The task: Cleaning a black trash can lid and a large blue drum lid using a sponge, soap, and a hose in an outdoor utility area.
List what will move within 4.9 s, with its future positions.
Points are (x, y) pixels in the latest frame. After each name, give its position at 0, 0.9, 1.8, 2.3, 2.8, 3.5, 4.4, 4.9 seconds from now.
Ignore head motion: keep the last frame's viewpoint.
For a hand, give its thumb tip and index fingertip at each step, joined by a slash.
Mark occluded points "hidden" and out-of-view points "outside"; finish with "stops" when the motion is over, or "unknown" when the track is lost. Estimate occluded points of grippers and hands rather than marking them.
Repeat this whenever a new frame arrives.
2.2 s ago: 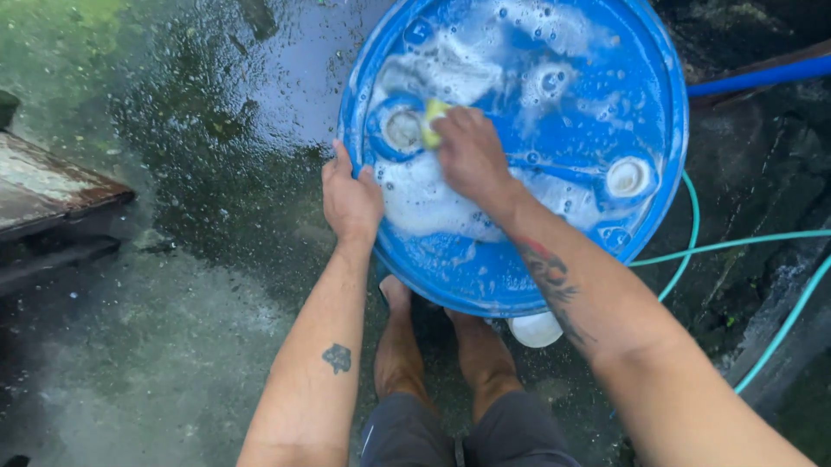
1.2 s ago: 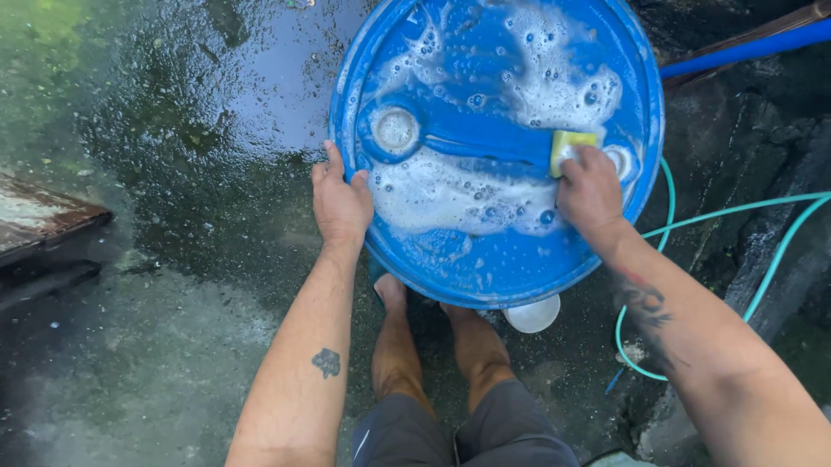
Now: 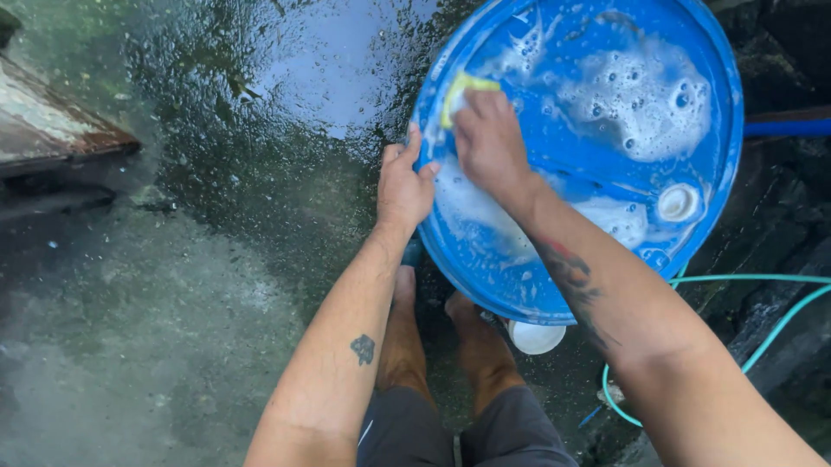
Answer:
yellow sponge: (467, 99) (422, 125) (434, 166) (450, 248) (496, 257) (540, 240) (584, 231) (615, 284)
left hand: (434, 169)/(414, 125) (381, 137)/(422, 146) (403, 142)/(416, 166) (426, 167)/(420, 159) (425, 165)/(418, 157) (425, 164)/(419, 155) (489, 192)/(495, 144) (549, 253)/(586, 172)
right hand: (459, 132)/(455, 120) (421, 159)/(417, 146) (432, 201)/(428, 183) (449, 263)/(447, 245) (492, 273)/(492, 256) (529, 257)/(533, 239) (564, 244)/(594, 219) (602, 302)/(616, 273)

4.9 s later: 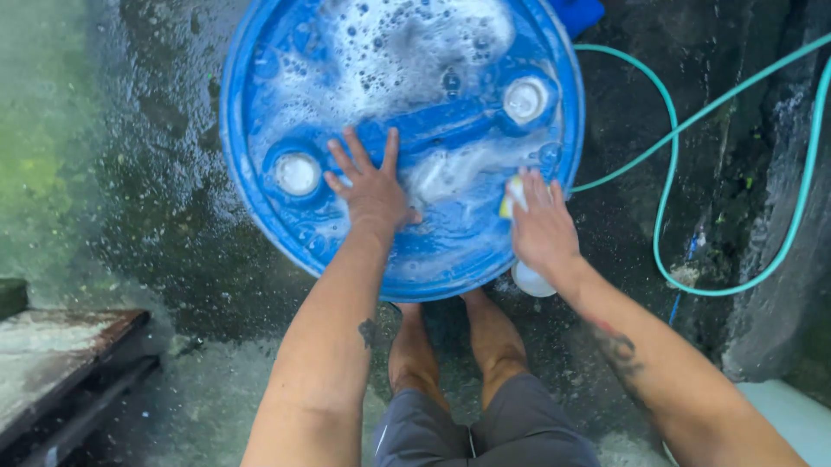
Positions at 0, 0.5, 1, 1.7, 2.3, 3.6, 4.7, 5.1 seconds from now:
yellow sponge: (514, 197) (530, 212) (562, 134) (557, 46) (554, 67) (560, 90) (561, 134) (563, 127)
left hand: (422, 218)/(391, 128) (432, 221)/(390, 129) (433, 223)/(381, 127) (433, 226)/(379, 128) stops
right hand: (514, 223)/(507, 186) (528, 232)/(526, 209) (555, 161)/(565, 136) (553, 77)/(556, 55) (549, 93)/(551, 71) (554, 112)/(556, 94) (553, 149)/(558, 132) (552, 147)/(557, 130)

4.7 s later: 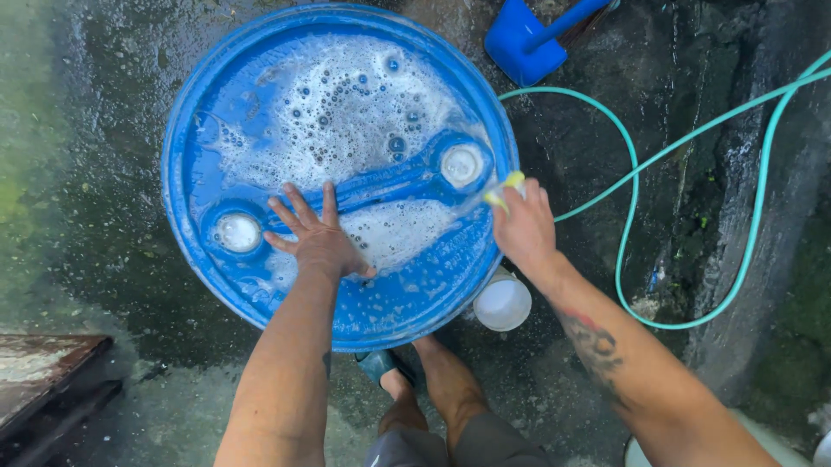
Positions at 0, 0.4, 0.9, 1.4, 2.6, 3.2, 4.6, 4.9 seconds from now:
yellow sponge: (505, 191) (505, 184) (458, 303) (461, 302) (382, 337) (333, 330) (449, 246) (381, 311)
left hand: (376, 276)/(324, 182) (379, 279)/(324, 184) (385, 272)/(324, 180) (388, 275)/(326, 181) (383, 279)/(322, 185) (382, 279)/(325, 186) (377, 282)/(320, 190) (379, 260)/(319, 193)
right hand: (498, 204)/(502, 189) (496, 203)/(500, 187) (449, 319)/(456, 294) (449, 326)/(456, 296) (396, 357)/(381, 341) (324, 373)/(312, 355) (439, 280)/(440, 263) (382, 333)/(379, 317)

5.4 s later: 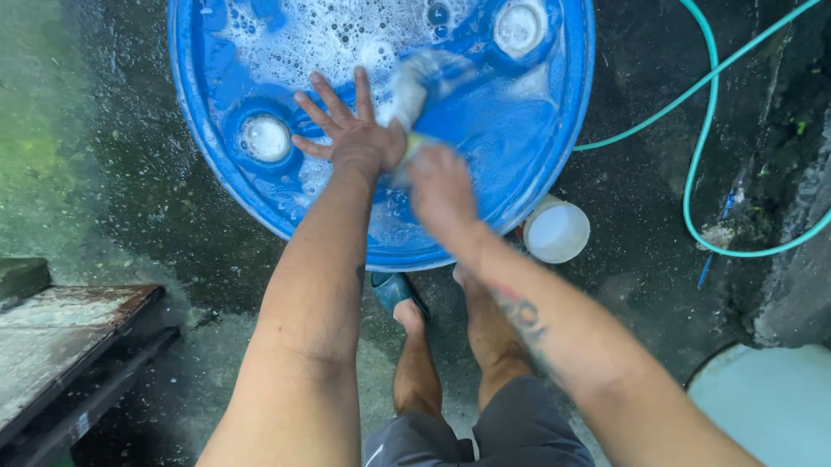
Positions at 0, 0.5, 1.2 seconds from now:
yellow sponge: (415, 153) (474, 111) (459, 109)
right hand: (422, 185)/(415, 167) (472, 140)/(472, 127) (460, 142)/(458, 126)

